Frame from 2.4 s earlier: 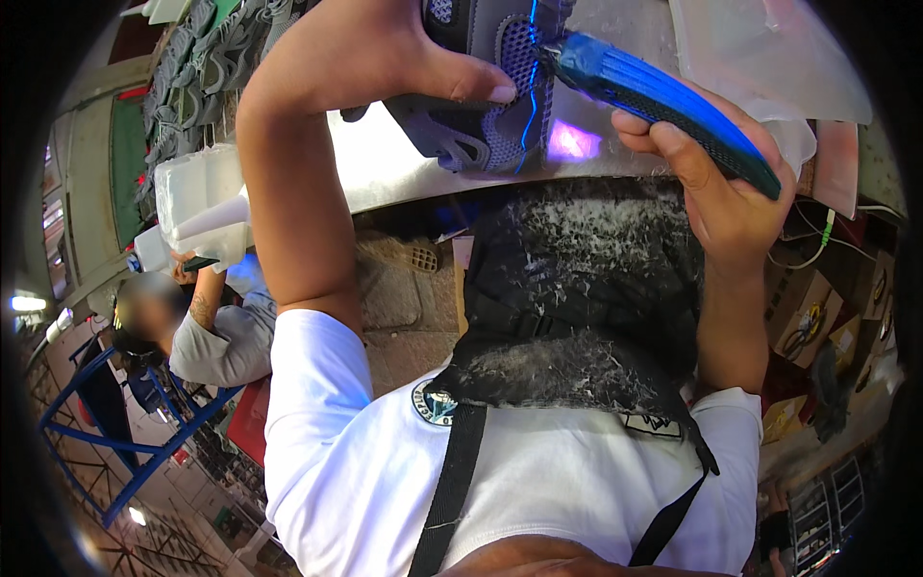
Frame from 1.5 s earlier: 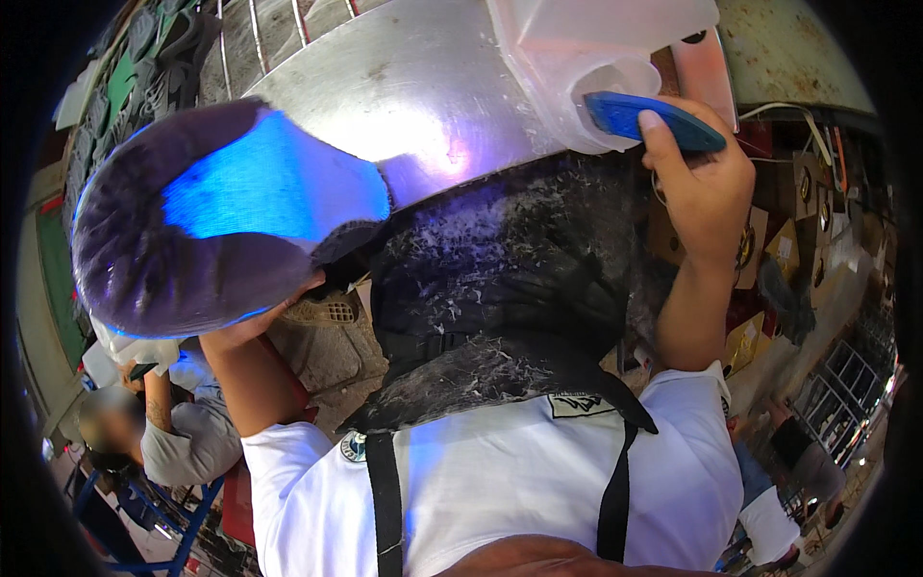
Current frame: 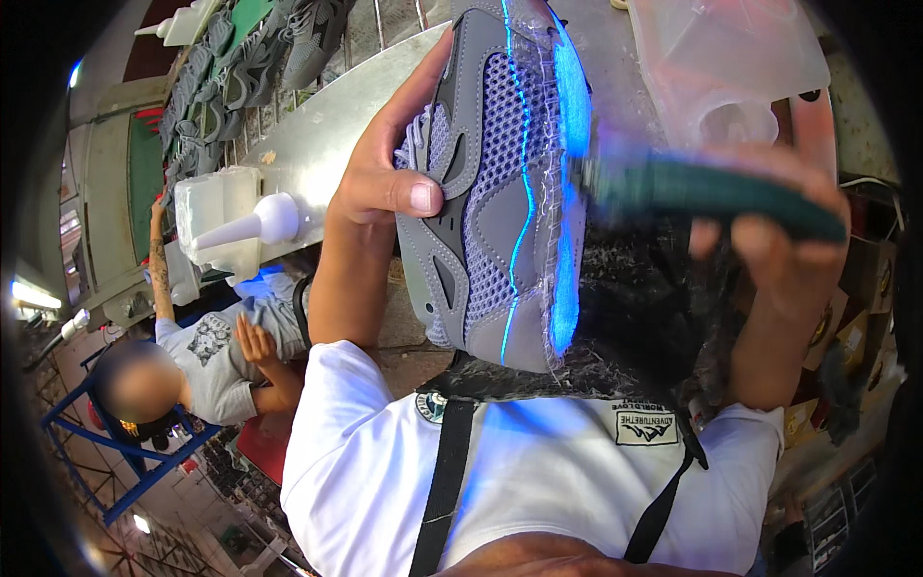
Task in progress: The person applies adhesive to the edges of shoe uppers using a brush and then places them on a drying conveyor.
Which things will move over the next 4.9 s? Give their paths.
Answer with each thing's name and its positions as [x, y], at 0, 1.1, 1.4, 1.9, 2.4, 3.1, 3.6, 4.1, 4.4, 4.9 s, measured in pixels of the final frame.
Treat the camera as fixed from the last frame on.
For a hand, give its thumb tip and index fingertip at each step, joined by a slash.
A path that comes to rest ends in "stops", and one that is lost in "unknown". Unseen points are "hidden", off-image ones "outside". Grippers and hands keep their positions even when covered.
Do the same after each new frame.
teal adhesive brush: [707, 195] [669, 258] [683, 261] [707, 274] [753, 237] [769, 111] [759, 94] [757, 126] [735, 131] [832, 132]
gray mesh shoe upper: [498, 188] [486, 188] [485, 183] [499, 178] [498, 149] [489, 115] [465, 158] [490, 184] [497, 190] [368, 181]
left hand: [428, 199]/[464, 47] [445, 181]/[454, 32] [454, 168]/[454, 33] [442, 136]/[458, 50] [420, 86]/[470, 76] [402, 127]/[486, 131] [433, 201]/[507, 234] [475, 238]/[521, 296] [500, 224]/[537, 288] [351, 236]/[426, 233]
right hand: [761, 271]/[714, 177] [681, 291]/[678, 233] [690, 303]/[694, 245] [719, 330]/[713, 244] [748, 330]/[730, 238] [768, 336]/[761, 269] [775, 318]/[763, 257] [783, 274]/[751, 215] [745, 146]/[715, 113] [851, 173]/[823, 114]

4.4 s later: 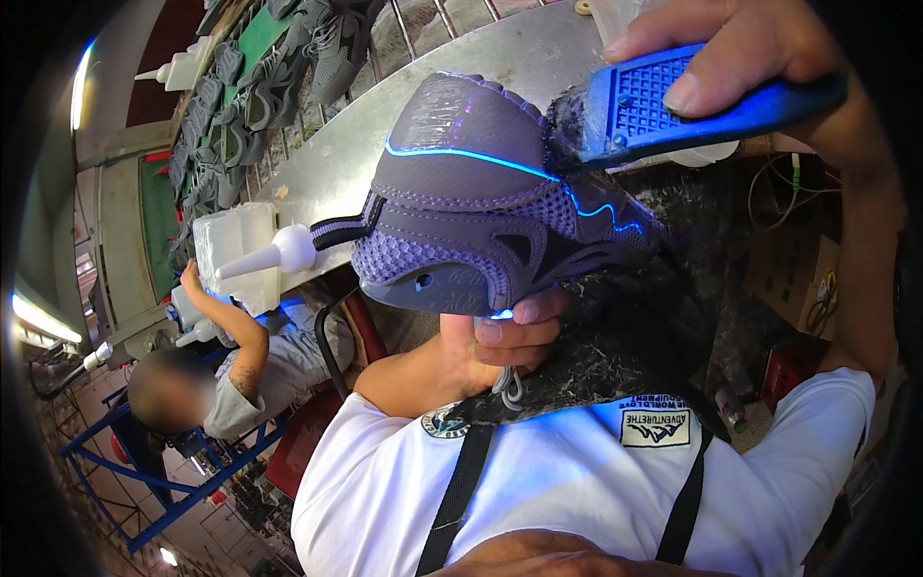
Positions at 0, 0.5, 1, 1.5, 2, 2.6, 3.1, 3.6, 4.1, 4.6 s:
teal adhesive brush: [692, 104] [803, 86] hidden hidden hidden hidden hidden hidden hidden hidden
gray mesh shoe upper: [483, 202] [299, 199] [280, 9] outside outside outside stops
left hand: [490, 234]/[529, 292] [348, 253]/[414, 245] [376, 23]/outside outside outside [515, 193]/[472, 128] [485, 175]/[474, 128] [502, 163]/[465, 106] [549, 243]/[531, 155] [494, 174]/[457, 110]
right hand: [707, 117]/[666, 90] [830, 124]/[791, 71] unknown

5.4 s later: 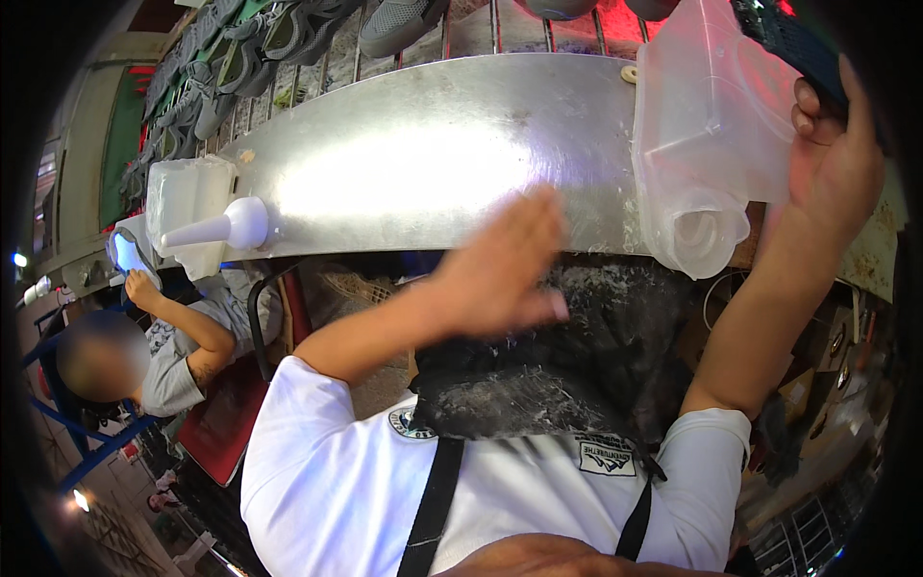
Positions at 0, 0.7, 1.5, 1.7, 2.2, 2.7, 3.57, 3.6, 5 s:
teal adhesive brush: [800, 50] [812, 72] [814, 76] [815, 76] [817, 81] [812, 72] [812, 72] [812, 74] [827, 129]
gray mesh shoe upper: [306, 27] [306, 27] outside outside outside [351, 2] outside outside [250, 55]
left hand: [556, 304]/[561, 231] [416, 76]/[404, 88] [359, 7]/outside outside outside [365, 5]/outside outside outside [263, 36]/[192, 3]

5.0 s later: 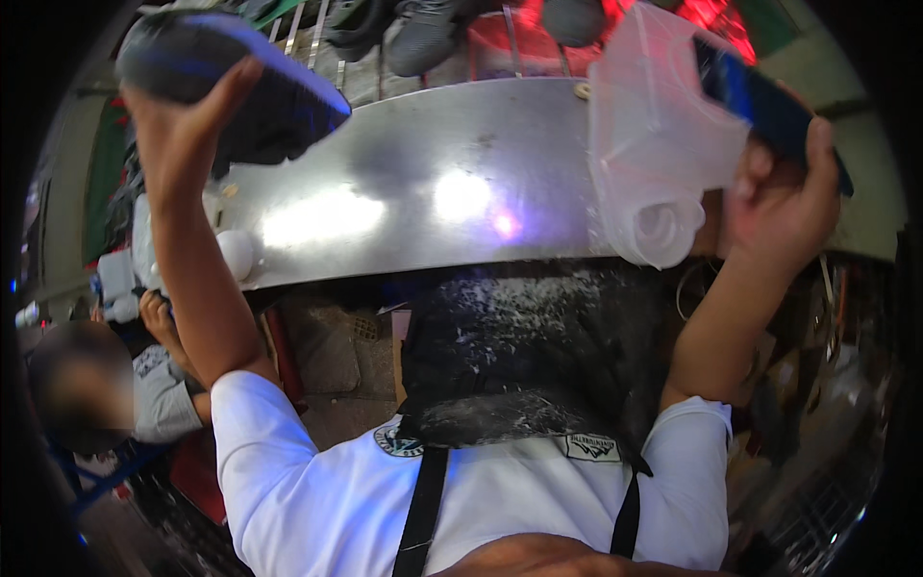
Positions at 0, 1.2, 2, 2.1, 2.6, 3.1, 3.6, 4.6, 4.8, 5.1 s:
teal adhesive brush: [769, 113] [681, 239] [682, 248] [685, 249] [529, 235] [545, 263] [533, 279] [538, 251] [534, 309] [539, 325]
gray mesh shoe upper: [242, 89] [327, 141] [376, 227] [379, 251] [433, 279] [428, 272] [429, 271] [428, 271] [432, 271] [436, 273]
left hand: [254, 71]/[186, 34] [364, 190]/[324, 126] [305, 188]/[364, 146] [313, 209]/[364, 167] [426, 291]/[399, 305] [425, 284]/[395, 292] [429, 295]/[395, 299] [426, 299]/[396, 311] [430, 300]/[408, 315] [436, 304]/[420, 321]
right hand: [818, 125]/[778, 106] [677, 234]/[682, 224] [694, 245]/[683, 239] [717, 249]/[700, 243] [565, 252]/[533, 236] [547, 289]/[539, 254] [530, 293]/[529, 266] [534, 262]/[537, 232] [528, 322]/[529, 293] [536, 339]/[533, 310]

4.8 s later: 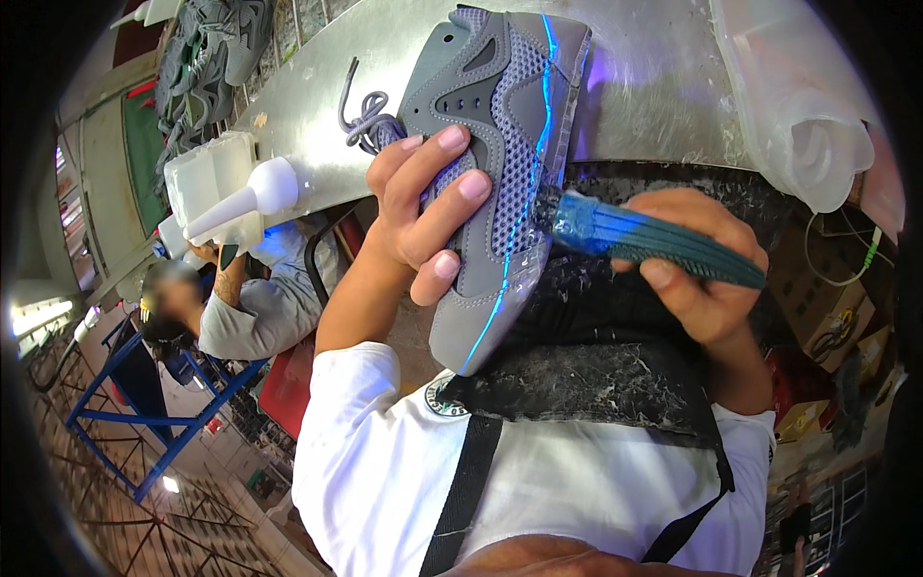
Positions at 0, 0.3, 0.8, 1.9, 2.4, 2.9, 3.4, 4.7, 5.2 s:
teal adhesive brush: [652, 239] [660, 270] [674, 306] [669, 474] [746, 544] hidden hidden [832, 184] [770, 142]
gray mesh shoe upper: [498, 176] [503, 181] [512, 196] [561, 233] [654, 171] [716, 99] outside outside [546, 21]
left hand: [502, 213]/[458, 253] [510, 220]/[476, 263] [507, 218]/[493, 255] [533, 167]/[547, 146] [583, 148]/[635, 37] [603, 107]/outside [547, 145]/outside unknown
right hand: [642, 258]/[646, 215] [652, 289]/[652, 246] [674, 327]/[670, 283] [667, 503]/[701, 443] [739, 553]/[807, 512] unknown

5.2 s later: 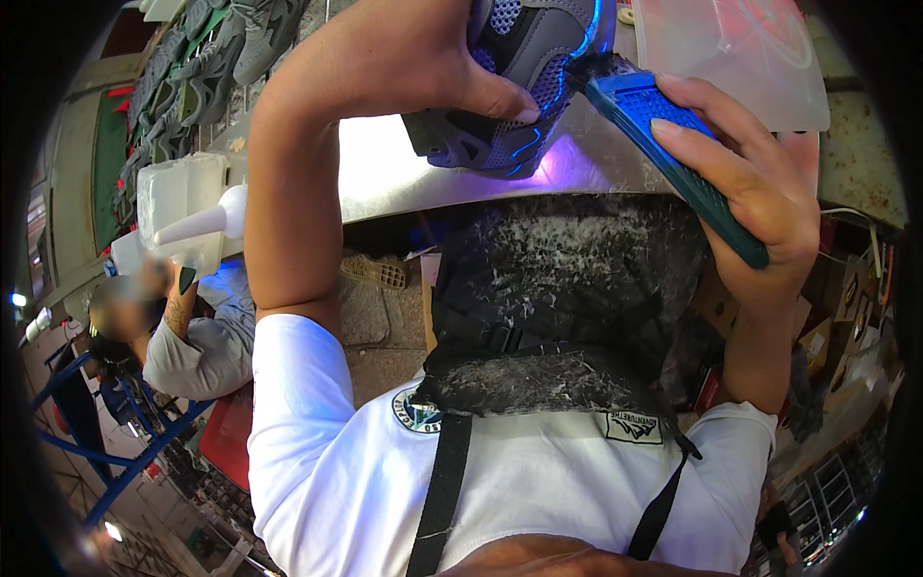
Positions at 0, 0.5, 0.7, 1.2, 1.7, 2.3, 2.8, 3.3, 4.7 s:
teal adhesive brush: [671, 151] [637, 161] [658, 143] [727, 110] [749, 193] [749, 233] [690, 213] [710, 234] [683, 305]
gray mesh shoe upper: [516, 79] [509, 78] [503, 72] [497, 62] [409, 56] [461, 108] [526, 181] [514, 177] [519, 184]
left hand: [519, 103]/outside [515, 97]/outside [503, 103]/outside [499, 126]/outside [464, 183]/[366, 61] [433, 140]/[392, 18] [469, 191]/[486, 64] [466, 206]/[476, 58] [478, 170]/[485, 49]
right hand: [685, 172]/[666, 122] [649, 179]/[635, 136] [660, 158]/[650, 117] [755, 128]/[722, 85] [755, 193]/[758, 180] [775, 223]/[761, 219] [721, 271]/[698, 195] [719, 258]/[726, 194] [694, 330]/[702, 276]

